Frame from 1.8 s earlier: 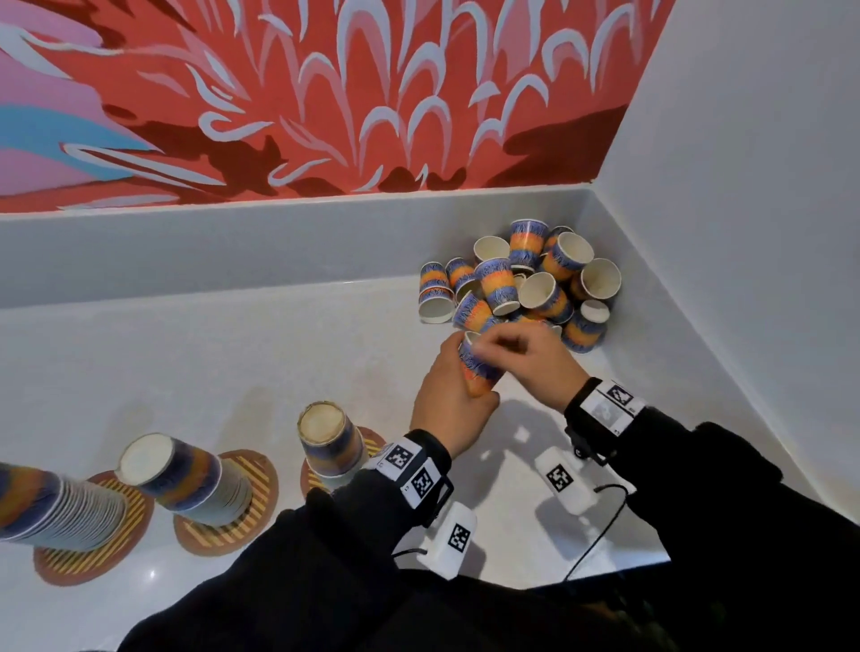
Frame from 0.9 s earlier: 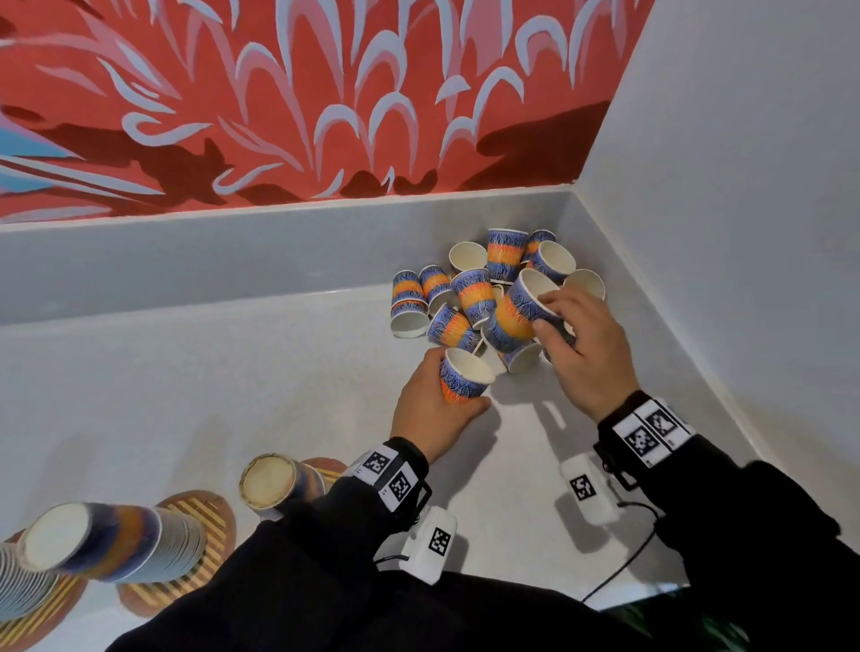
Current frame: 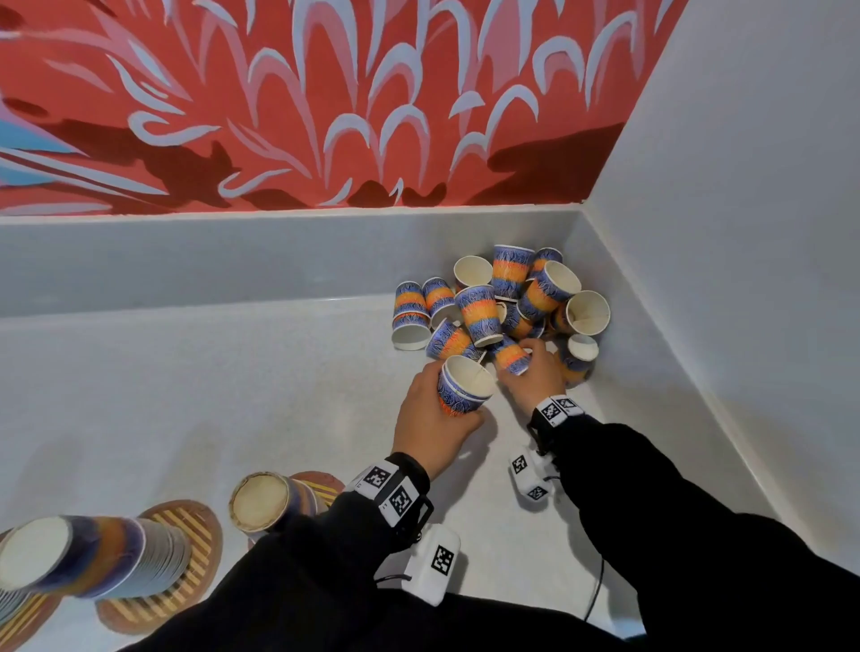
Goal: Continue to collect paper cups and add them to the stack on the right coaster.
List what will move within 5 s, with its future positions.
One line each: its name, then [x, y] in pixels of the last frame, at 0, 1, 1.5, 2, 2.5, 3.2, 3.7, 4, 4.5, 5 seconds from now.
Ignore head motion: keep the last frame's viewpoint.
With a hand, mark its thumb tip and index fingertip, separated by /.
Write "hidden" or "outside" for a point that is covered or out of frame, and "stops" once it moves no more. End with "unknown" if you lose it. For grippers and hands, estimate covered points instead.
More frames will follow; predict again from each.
blue and orange paper cup: [462, 386] [427, 437] outside [24, 551] [61, 548] hidden hidden hidden hidden hidden
blue and orange paper cup: hidden hidden [438, 422] [438, 422] [438, 422] [438, 422] [483, 417] [487, 440] [475, 406] [476, 421]
blue and orange paper cup: [583, 313] [583, 313] [583, 313] [583, 313] [583, 313] [583, 313] [583, 313] [583, 313] [583, 313] [516, 399]
blue and orange paper cup: [578, 358] [578, 358] [578, 358] [578, 358] [578, 358] [578, 358] [578, 358] [578, 358] [557, 370] [589, 383]
left hand: [483, 410]/[458, 371] [456, 469]/[440, 430] outside [31, 592]/outside [71, 598]/[50, 500] [417, 508]/[437, 449] [461, 444]/[486, 387] [466, 456]/[483, 405] [489, 440]/[472, 389] [487, 455]/[473, 407]
right hand: [496, 374]/[518, 349] [387, 441]/[368, 416] outside/[36, 460] [59, 590]/[64, 510] [69, 599]/[103, 505] [467, 420]/[493, 404] [478, 421]/[489, 407] [492, 401]/[489, 409] [541, 366]/[568, 358] [511, 415]/[524, 378]

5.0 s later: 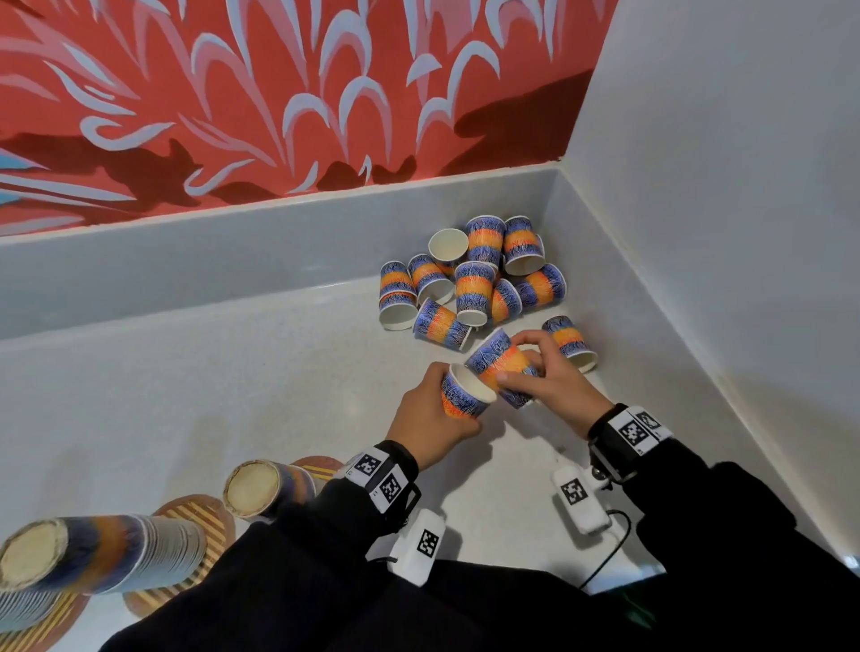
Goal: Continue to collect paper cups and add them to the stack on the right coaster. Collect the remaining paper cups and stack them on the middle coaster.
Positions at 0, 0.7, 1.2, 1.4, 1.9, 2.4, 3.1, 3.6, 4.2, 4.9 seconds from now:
blue and orange paper cup: [464, 393] [465, 389] [462, 382] [461, 382] [312, 420] outside outside hidden hidden hidden
blue and orange paper cup: [503, 367] [471, 374] hidden hidden hidden hidden hidden hidden hidden hidden
blue and orange paper cup: [570, 343] [570, 343] [542, 337] [539, 334] hidden hidden hidden hidden hidden hidden
left hand: [478, 424]/[460, 379] [490, 418]/[465, 377] [496, 389]/[465, 350] [506, 398]/[462, 344] [384, 445]/[333, 427] outside outside outside [286, 360]/[270, 294] [446, 316]/[429, 300]
right hand: [497, 383]/[509, 345] [507, 362]/[495, 345] [535, 364]/[548, 326] [564, 370]/[551, 312] [299, 403]/[267, 359] outside outside outside [370, 344]/[375, 323] [460, 290]/[488, 290]

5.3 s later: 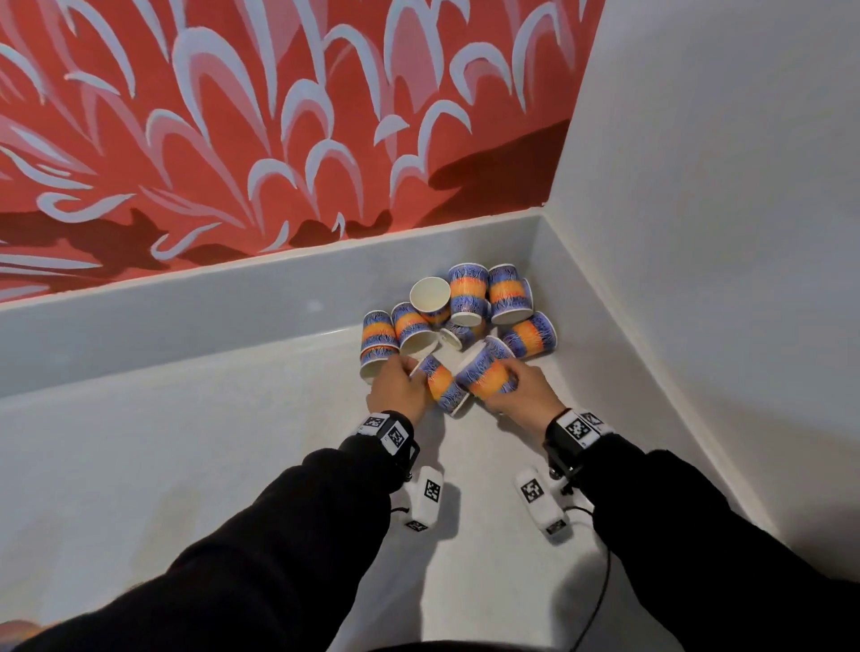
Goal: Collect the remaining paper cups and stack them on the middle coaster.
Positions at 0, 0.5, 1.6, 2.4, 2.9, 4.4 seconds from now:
blue and orange paper cup: [441, 383] [424, 350] [452, 398] [453, 402] [422, 361] [76, 603]
blue and orange paper cup: [529, 336] [529, 336] [529, 336] [514, 368] hidden hidden
left hand: [425, 369]/[419, 370] [444, 356]/[456, 350] [467, 425]/[452, 378] [460, 433]/[444, 390] [438, 432]/[397, 348] outside
right hand: [480, 405]/[486, 372] [473, 404]/[477, 355] [480, 363]/[479, 374] [520, 377]/[531, 349] [392, 395]/[380, 373] outside

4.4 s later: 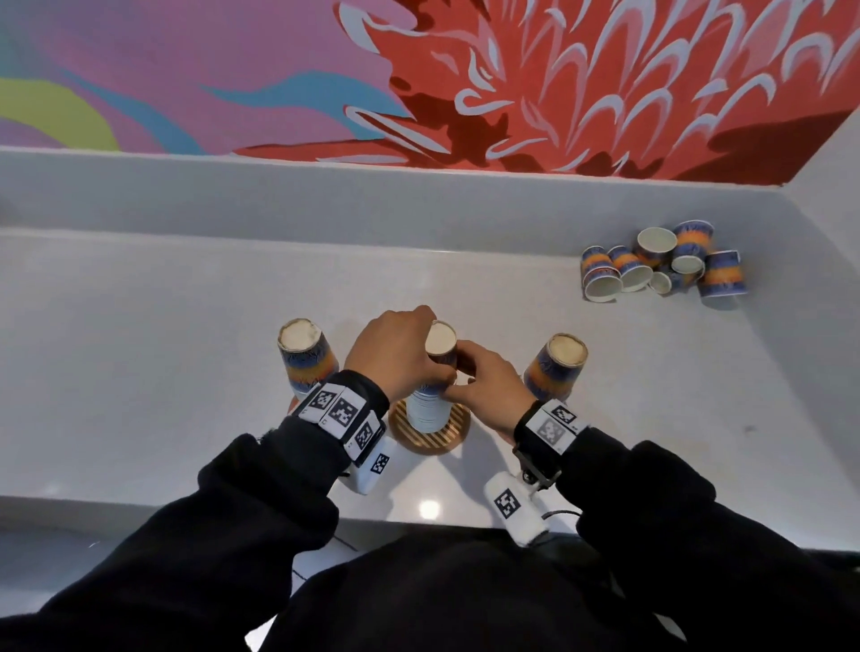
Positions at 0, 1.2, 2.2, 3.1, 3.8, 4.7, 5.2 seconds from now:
blue and orange paper cup: [601, 280] hidden [594, 284] [646, 306] [605, 312] [624, 312] [623, 314]
blue and orange paper cup: [595, 259] [595, 259] [595, 259] [650, 295] hidden hidden hidden
blue and orange paper cup: [629, 268] [629, 268] [629, 268] [629, 268] [645, 288] hidden hidden
left hand: [451, 372]/[430, 333] [746, 209]/[742, 187] [609, 282]/[587, 268] [672, 320]/[652, 293] [645, 317]/[610, 297] [669, 309]/[630, 280] [666, 313]/[633, 278]
right hand: [443, 394]/[440, 353] [733, 267]/[735, 256] [613, 285]/[612, 267] [672, 278]/[659, 277] [672, 273]/[674, 263] [653, 270]/[653, 242] [665, 265]/[661, 263]

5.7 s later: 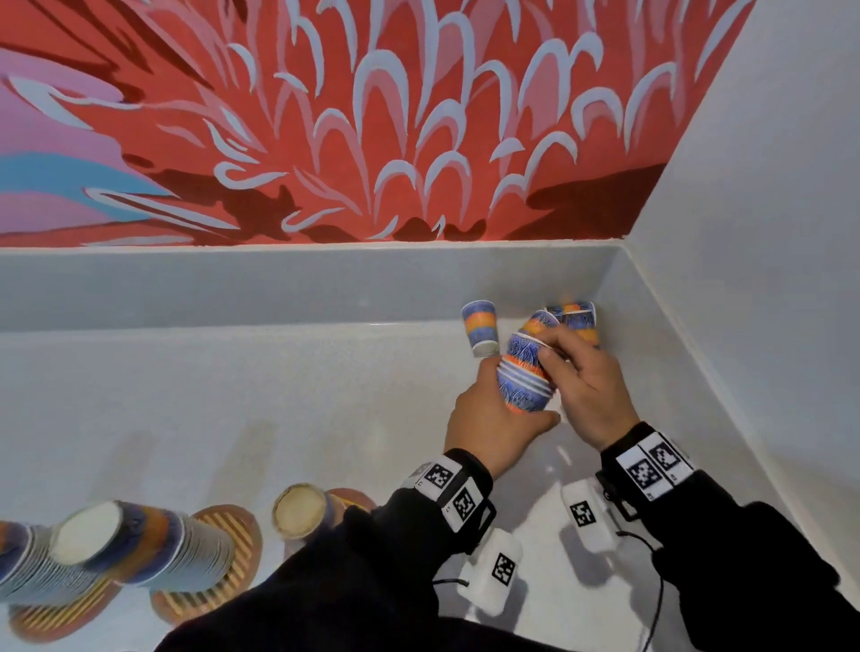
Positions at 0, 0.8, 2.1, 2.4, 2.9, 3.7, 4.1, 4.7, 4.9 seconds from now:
blue and orange paper cup: [524, 389] [331, 448] [351, 485] [346, 491] hidden hidden hidden hidden hidden
blue and orange paper cup: [480, 327] [480, 327] hidden hidden hidden [466, 374] [463, 415] [481, 423] [493, 424]
blue and orange paper cup: [580, 323] [580, 323] [580, 323] [580, 323] [580, 323] [580, 323] [580, 323] [557, 369] [544, 376]
left hand: [555, 415]/[519, 370] [271, 529]/[245, 458] [316, 548]/[318, 473] [280, 507]/[277, 431] [341, 448]/[342, 422] [530, 381]/[493, 355] [520, 415]/[496, 383] [526, 422]/[512, 384] [534, 422]/[524, 388]
right hand: [540, 349]/[527, 354] [319, 469]/[305, 445] [317, 495]/[317, 500] [380, 499]/[395, 464] [349, 456]/[368, 443] [550, 371]/[538, 383] [567, 361]/[573, 357] [587, 368]/[578, 360] [559, 379]/[548, 373]

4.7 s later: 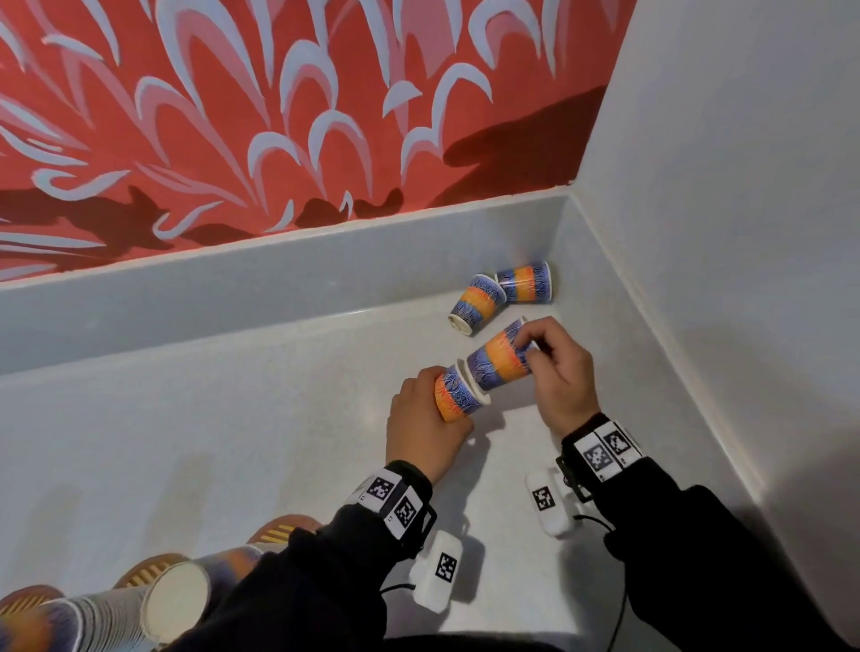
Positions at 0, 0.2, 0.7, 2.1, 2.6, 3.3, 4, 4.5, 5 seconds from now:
blue and orange paper cup: [457, 393] [468, 392] [532, 362] [546, 358] [556, 347] [560, 357] [506, 489] outside outside
blue and orange paper cup: [501, 356] [484, 369] hidden hidden hidden hidden hidden hidden hidden
blue and orange paper cup: [477, 304] [477, 304] [477, 304] [544, 310] hidden hidden hidden hidden hidden
blue and orange paper cup: [524, 282] [524, 282] [524, 282] [524, 282] [533, 280] [519, 300] [479, 402] hidden hidden
left hand: [471, 423]/[454, 379] [480, 421]/[468, 383] [502, 354]/[493, 321] [546, 340]/[553, 283] [534, 286]/[525, 256] [521, 324]/[511, 277] [524, 414]/[457, 347] outside/[165, 627] outside
right hand: [531, 356]/[519, 349] [498, 374]/[483, 372] [517, 360]/[550, 339] [517, 366]/[547, 329] [533, 351]/[573, 327] [535, 362]/[573, 338] [466, 515]/[503, 442] outside outside

